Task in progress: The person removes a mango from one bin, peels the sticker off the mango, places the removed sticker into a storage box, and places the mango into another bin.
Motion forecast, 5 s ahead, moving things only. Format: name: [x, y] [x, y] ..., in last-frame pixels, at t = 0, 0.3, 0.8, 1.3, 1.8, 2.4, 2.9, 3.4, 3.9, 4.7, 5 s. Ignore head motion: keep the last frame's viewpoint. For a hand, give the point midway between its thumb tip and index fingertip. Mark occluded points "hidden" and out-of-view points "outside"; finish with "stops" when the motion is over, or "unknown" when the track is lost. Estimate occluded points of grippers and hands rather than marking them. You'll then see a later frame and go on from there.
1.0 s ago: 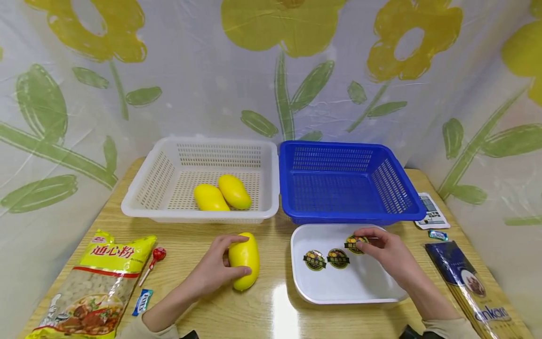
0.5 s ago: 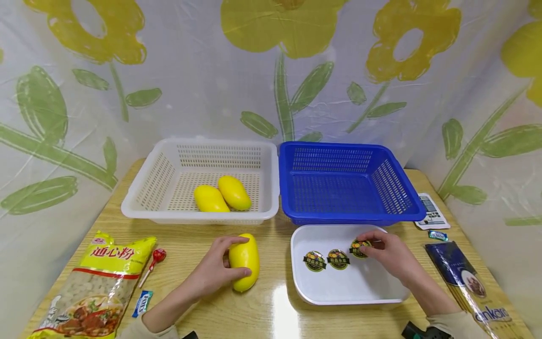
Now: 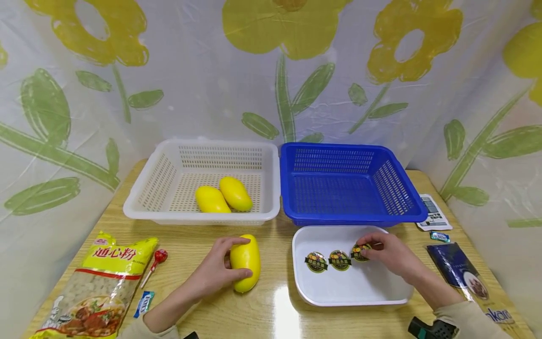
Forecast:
left hand: [245, 254] [245, 254] [246, 255] [246, 255] [246, 254] [248, 253] [247, 251] [204, 231] [136, 188] [132, 199] [133, 198]
right hand: [350, 248] [350, 254] [351, 257] [349, 258] [344, 255] [324, 237] [296, 240] [280, 246] [270, 248] [255, 247] [246, 250]

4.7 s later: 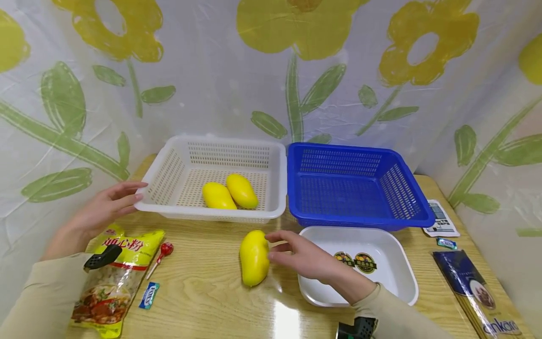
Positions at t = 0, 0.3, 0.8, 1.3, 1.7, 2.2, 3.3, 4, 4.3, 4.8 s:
yellow mango: [254, 257] [252, 257] [243, 254] [244, 255] [245, 255] [261, 261] [260, 174] [250, 189] [247, 192] [247, 192]
yellow mango: [242, 191] [242, 191] [242, 191] [242, 191] [242, 191] [242, 191] [242, 191] [228, 191] stops
yellow mango: [218, 197] [218, 197] [218, 197] [218, 197] [218, 197] [218, 197] [218, 197] [206, 197] stops
right hand: [260, 245] [250, 247] [231, 247] [232, 248] [233, 250] [248, 250] [246, 165] [237, 178] stops

